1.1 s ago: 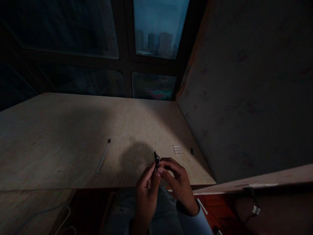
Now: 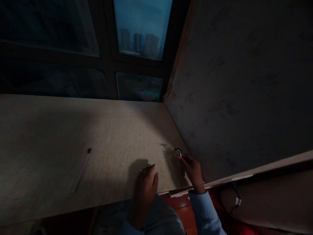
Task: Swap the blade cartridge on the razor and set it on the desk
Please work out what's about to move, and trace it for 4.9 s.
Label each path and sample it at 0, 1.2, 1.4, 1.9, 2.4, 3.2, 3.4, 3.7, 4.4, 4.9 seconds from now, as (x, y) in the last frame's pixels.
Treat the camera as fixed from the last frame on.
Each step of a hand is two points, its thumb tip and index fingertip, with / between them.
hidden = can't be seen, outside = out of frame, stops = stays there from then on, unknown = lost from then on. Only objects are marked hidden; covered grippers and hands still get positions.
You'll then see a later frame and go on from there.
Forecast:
black and silver razor: (181, 161) (173, 151) stops
small black blade cartridge: (181, 153) (181, 153) (181, 153) (181, 153) (181, 153) (181, 153) (181, 152) (177, 152) (169, 152) (168, 153)
left hand: (155, 173)/(156, 166) (153, 171)/(156, 167) (153, 172)/(156, 167) (153, 172)/(157, 167) (152, 177)/(156, 170) (136, 169)/(139, 165) (136, 168)/(139, 165) (136, 169)/(138, 167) stops
right hand: (179, 157)/(179, 157) (181, 153)/(179, 153) (181, 154)/(178, 152) (184, 157)/(181, 153) (161, 170)/(156, 169) (186, 156)/(181, 148) (184, 155)/(178, 148) (184, 154)/(177, 148) (168, 153)/(170, 147) (168, 153)/(169, 149)

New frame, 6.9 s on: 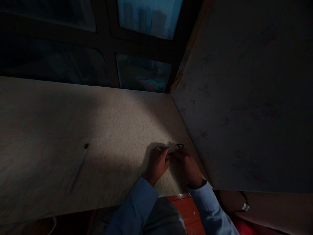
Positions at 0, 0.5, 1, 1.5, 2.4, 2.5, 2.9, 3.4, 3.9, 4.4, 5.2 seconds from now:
small black blade cartridge: (172, 154) (171, 154) (170, 155) (170, 155) (177, 156) (177, 157) (192, 156) (191, 156) stops
clear plastic cartridge holder: hidden hidden hidden hidden (175, 154) (175, 155) (179, 156) (185, 157) (190, 158) stops
white toothbrush with dark bristles: (78, 168) (78, 168) (78, 168) (78, 168) (78, 168) (78, 168) (78, 168) (78, 168) (79, 166) (130, 157) (174, 157)
left hand: (168, 159)/(170, 148) (169, 159)/(170, 150) (169, 159)/(171, 150) (169, 159)/(170, 149) (170, 160)/(173, 151) (172, 162)/(173, 152) (169, 163)/(170, 154) (135, 164)/(136, 158) (81, 168)/(83, 168) (130, 159)/(133, 156) (176, 160)/(178, 157)
right hand: (175, 157)/(170, 155) (174, 154)/(169, 154) (175, 154)/(168, 154) (175, 158)/(168, 157) (174, 157)/(173, 149) (175, 157)/(174, 151) (191, 155)/(190, 155) (190, 158)/(189, 159) (195, 176)/(193, 168) (187, 180)/(184, 172) (183, 180)/(178, 176)

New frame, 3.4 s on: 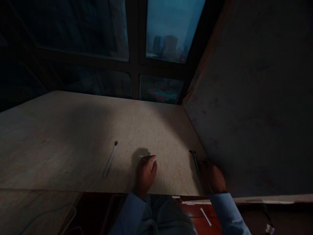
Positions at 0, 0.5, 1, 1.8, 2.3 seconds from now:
white toothbrush with dark bristles: (110, 160) (111, 158) (149, 156) (186, 160) (187, 163)
left hand: (153, 161)/(154, 156) (112, 159)/(113, 161) (149, 157)/(150, 156) (189, 163)/(190, 162) (182, 162)/(185, 163)
right hand: (202, 163)/(201, 164) (208, 180)/(206, 172) (200, 182)/(197, 175) (195, 181)/(191, 178) (195, 181)/(191, 179)

